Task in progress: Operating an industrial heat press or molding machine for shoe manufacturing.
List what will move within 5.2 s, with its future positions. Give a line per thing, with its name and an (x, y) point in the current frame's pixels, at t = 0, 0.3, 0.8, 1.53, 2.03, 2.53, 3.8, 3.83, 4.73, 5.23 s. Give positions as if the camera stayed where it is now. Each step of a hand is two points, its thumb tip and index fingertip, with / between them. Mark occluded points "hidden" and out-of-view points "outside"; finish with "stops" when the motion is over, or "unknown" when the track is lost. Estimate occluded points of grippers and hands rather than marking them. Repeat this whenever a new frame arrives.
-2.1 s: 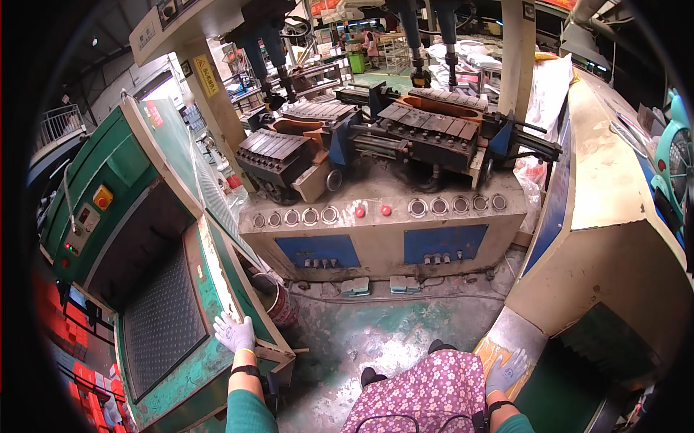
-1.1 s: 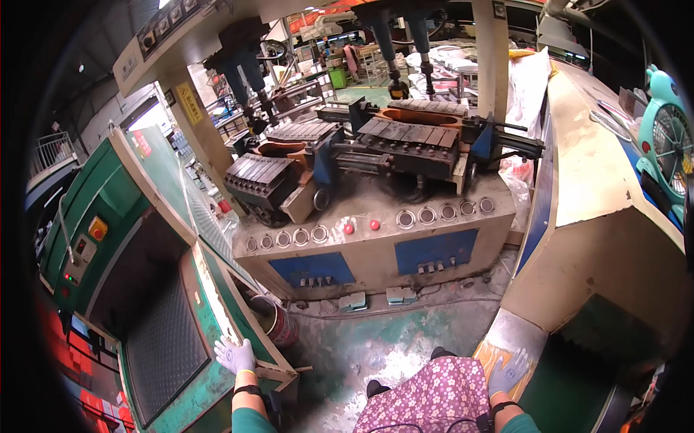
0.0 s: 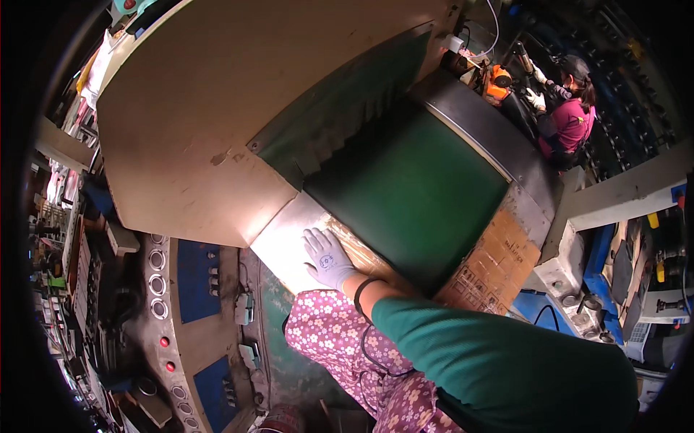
right hand: (304, 265)/(305, 239) (306, 258)/(307, 233) (310, 263)/(310, 235) (273, 291)/(266, 272) (299, 339)/(294, 331) (296, 342)/(299, 332) stops

